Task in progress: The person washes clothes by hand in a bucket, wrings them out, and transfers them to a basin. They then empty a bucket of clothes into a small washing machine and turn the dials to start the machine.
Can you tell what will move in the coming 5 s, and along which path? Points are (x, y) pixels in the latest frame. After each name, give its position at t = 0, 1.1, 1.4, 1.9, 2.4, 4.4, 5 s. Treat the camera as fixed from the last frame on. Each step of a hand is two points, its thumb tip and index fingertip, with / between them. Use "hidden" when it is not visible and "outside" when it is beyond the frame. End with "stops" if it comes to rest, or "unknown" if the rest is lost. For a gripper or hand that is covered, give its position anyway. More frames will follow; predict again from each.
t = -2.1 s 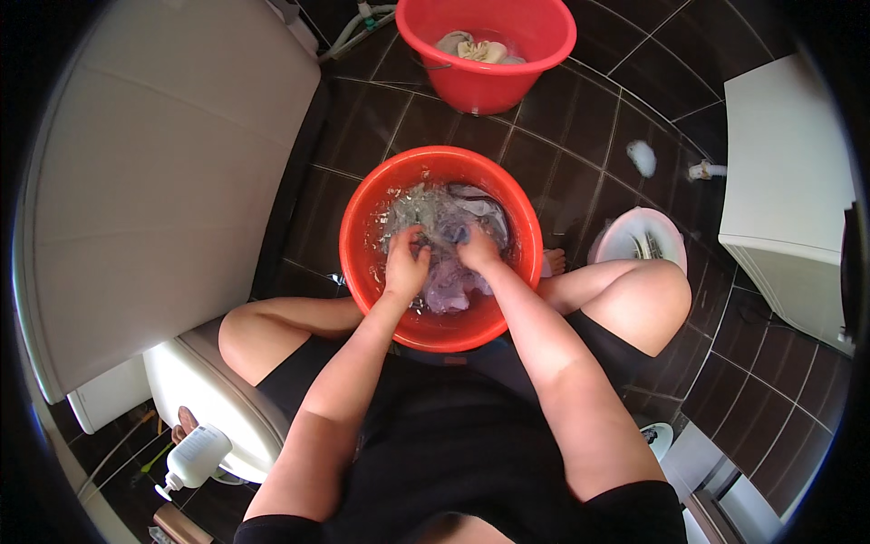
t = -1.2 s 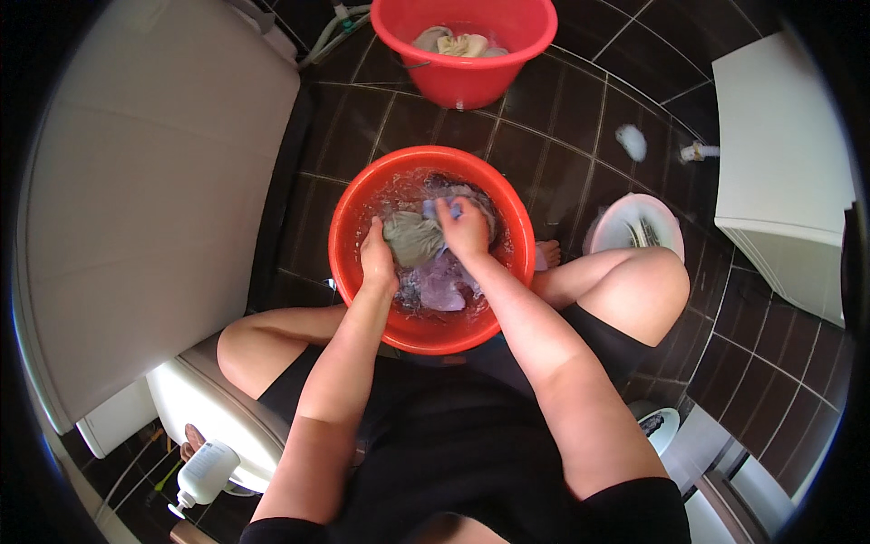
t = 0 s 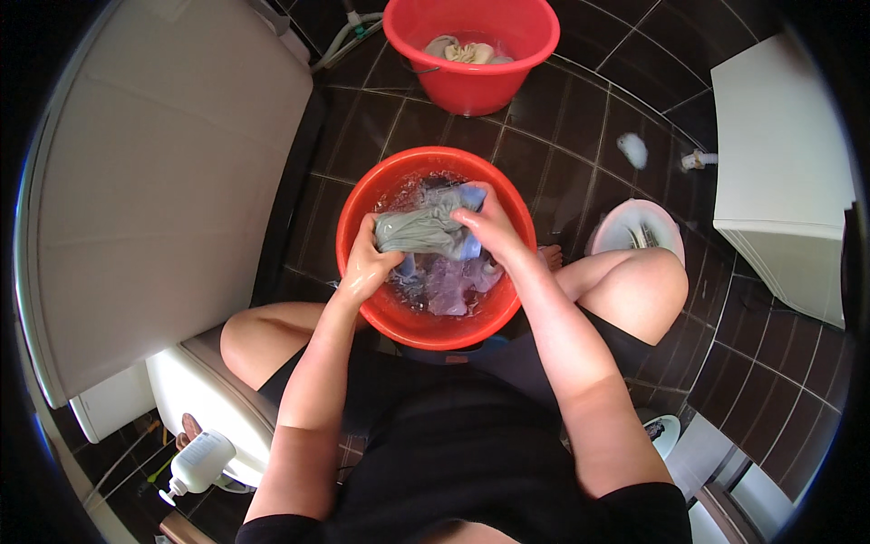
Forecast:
grey-green garment with blue trim: (427, 228) (428, 243) (421, 247) (423, 236) (430, 229) (457, 41) (457, 41)
grey garment with dark purple trim: (442, 192) (442, 192) (442, 192) (442, 192) (442, 192) (392, 223) (422, 214)
left hand: (403, 253)/(394, 221) (393, 199)/(417, 208) (383, 200)/(434, 188) (436, 191)/(420, 202) (435, 204)/(429, 195) (326, 221)/(339, 202) (410, 241)/(395, 216)
right hand: (454, 208)/(455, 190) (414, 248)/(402, 256) (424, 239)/(396, 243) (413, 250)/(412, 253) (408, 244)/(418, 243) (454, 231)/(453, 198) (449, 234)/(447, 202)

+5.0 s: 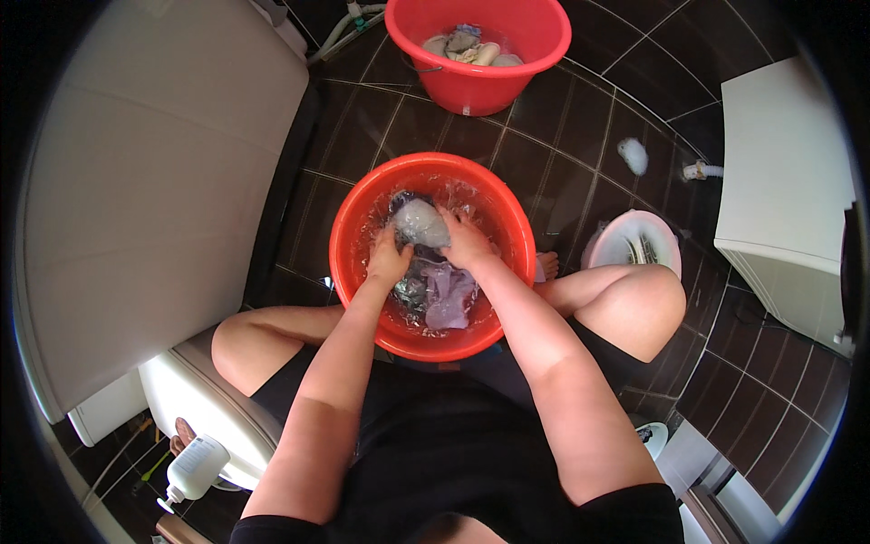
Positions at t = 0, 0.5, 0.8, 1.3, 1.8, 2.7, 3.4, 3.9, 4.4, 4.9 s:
grey garment with dark purple trim: (420, 223) (392, 265) (415, 233) (423, 236) (408, 239) (433, 229) (422, 258) (421, 246) (440, 258) (457, 36)
left hand: (406, 245)/(391, 219) (393, 208)/(405, 210) (397, 216)/(413, 216) (414, 253)/(389, 237) (413, 257)/(406, 228) (414, 222)/(411, 210) (416, 196)/(421, 209) (435, 213)/(434, 213) (449, 204)/(442, 215) (426, 218)/(426, 218)
right hand: (446, 240)/(445, 207) (383, 283)/(387, 264) (421, 226)/(423, 218) (452, 234)/(451, 217) (413, 246)/(401, 231) (416, 244)/(412, 233) (434, 246)/(419, 265) (402, 263)/(412, 267) (424, 266)/(436, 268) (485, 38)/(454, 48)

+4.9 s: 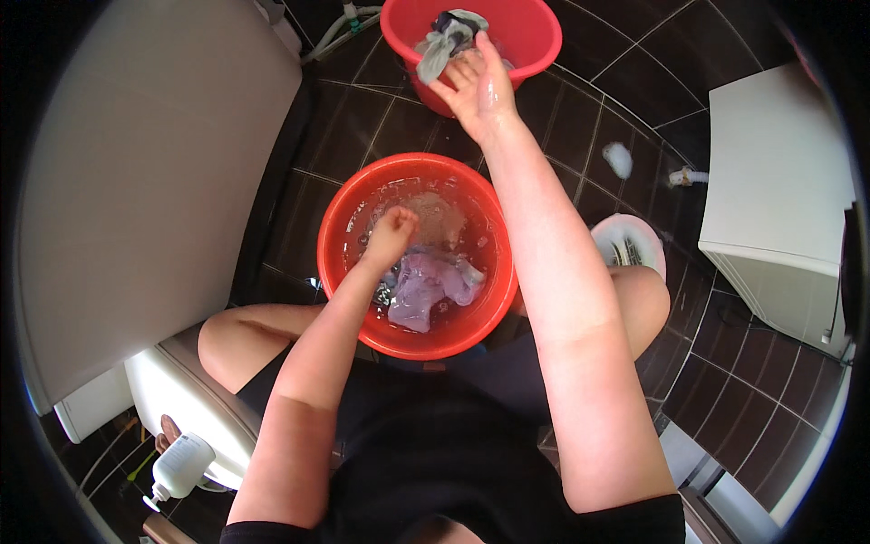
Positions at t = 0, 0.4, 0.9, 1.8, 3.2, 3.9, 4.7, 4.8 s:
lilac garment with grey trim: (430, 286) (432, 287) (427, 288) (419, 260) (410, 228) (413, 251) (412, 227) (415, 225)
left hand: (413, 219)/(413, 220) (416, 279)/(407, 264) (414, 274)/(429, 256) (387, 270)/(381, 262) (396, 231)/(380, 224) (414, 279)/(405, 228) (393, 219)/(397, 200) (398, 216)/(404, 204)
right hand: (478, 44)/(448, 53) (444, 249)/(454, 239) (438, 269)/(437, 259) (452, 253)/(457, 240) (424, 245)/(441, 230) (416, 243)/(417, 243) (442, 218)/(407, 216) (433, 221)/(403, 223)

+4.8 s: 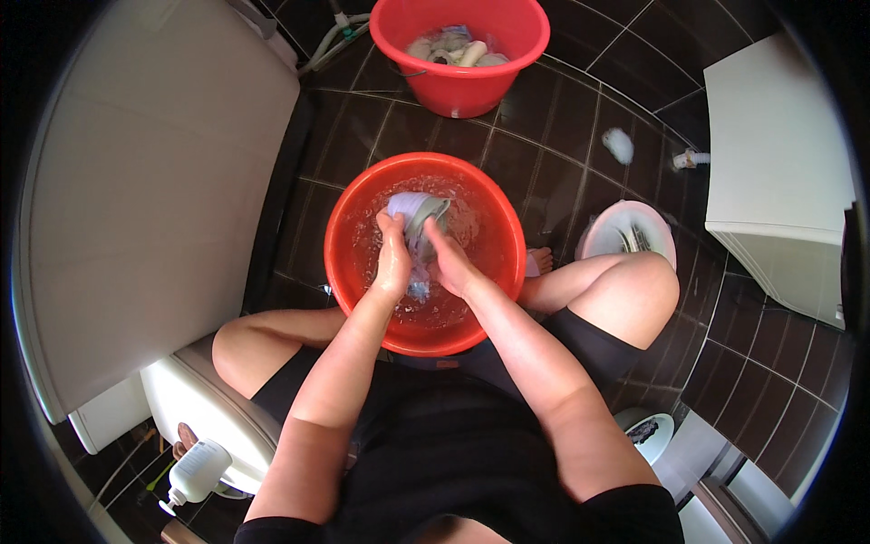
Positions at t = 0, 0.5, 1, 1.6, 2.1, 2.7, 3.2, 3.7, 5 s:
lilac garment with grey trim: (417, 222) (406, 249) (411, 250) (416, 256) (428, 132) (424, 44) stops
left hand: (399, 214)/(405, 202) (373, 207)/(421, 209) (424, 203)/(415, 205) (416, 223)/(416, 220) (386, 194)/(395, 201) (400, 290)/(398, 281) (408, 307)/(406, 310) (403, 265)/(386, 257) (393, 207)/(388, 206)
right hand: (434, 216)/(405, 221) (413, 243)/(389, 257) (401, 259)/(407, 269) (397, 269)/(416, 270) (412, 138)/(406, 152) (420, 273)/(423, 258) (451, 239)/(445, 237) (465, 212)/(472, 214) (411, 251)/(405, 235)

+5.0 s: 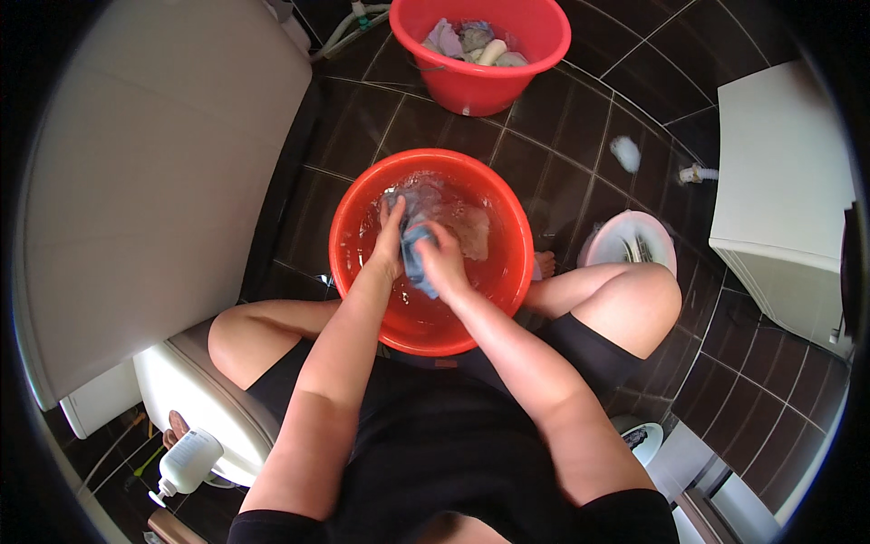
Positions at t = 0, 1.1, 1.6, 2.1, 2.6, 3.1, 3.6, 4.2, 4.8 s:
light blue garment: (417, 248) (428, 236) (409, 236) (415, 230) (421, 244) (429, 219) (417, 215) (424, 231) (414, 257)
left hand: (404, 201)/(398, 199) (408, 222)/(386, 222) (396, 212)/(416, 217) (407, 235)/(394, 225) (401, 264)/(374, 222) (421, 251)/(406, 212) (419, 223)/(392, 193) (388, 211)/(409, 205) (417, 198)/(418, 205)
right hand: (420, 246)/(415, 230) (444, 232)/(452, 215) (400, 240)/(408, 239) (444, 237)/(450, 226) (450, 245)/(442, 236) (477, 180)/(447, 166) (455, 201)/(420, 208) (419, 241)/(409, 250) (427, 254)/(408, 262)

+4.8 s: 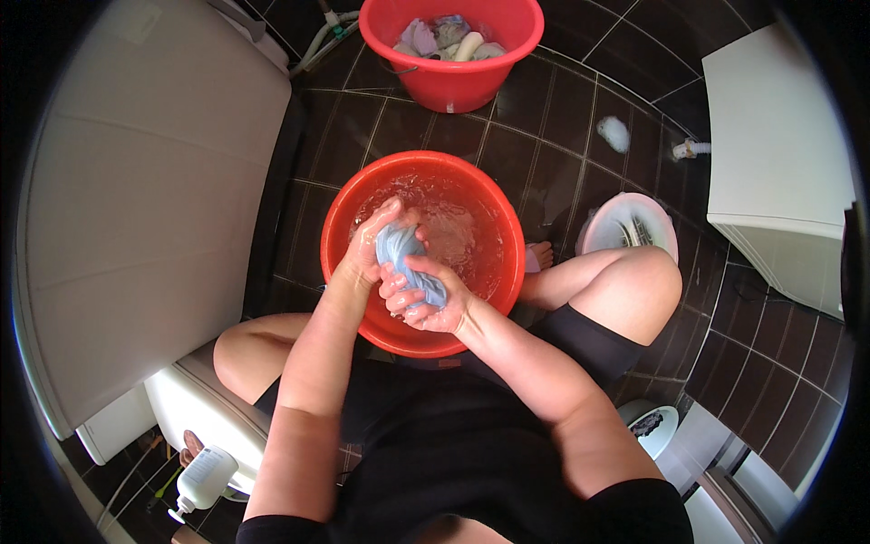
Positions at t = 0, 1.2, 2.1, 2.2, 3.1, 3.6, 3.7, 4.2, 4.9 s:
light blue garment: (406, 261) (436, 223) (443, 37) stops
cream cloth: (447, 231) (447, 231) (426, 241) (427, 242) (413, 222) (430, 238) (430, 249) (432, 253) (426, 249)
left hand: (397, 204)/(400, 210) (396, 179)/(422, 192) (433, 277)/(427, 272) (435, 271)/(427, 266) (370, 217)/(385, 216) (407, 255)/(418, 267) (409, 255)/(418, 266) (406, 251)/(409, 254) (410, 234)/(427, 234)
right hand: (412, 258)/(394, 269) (424, 218)/(417, 228) (440, 247)/(444, 230) (442, 252)/(446, 238) (440, 217)/(451, 209) (439, 247)/(444, 246) (434, 257)/(437, 261) (443, 250)/(445, 251) (433, 224)/(437, 245)

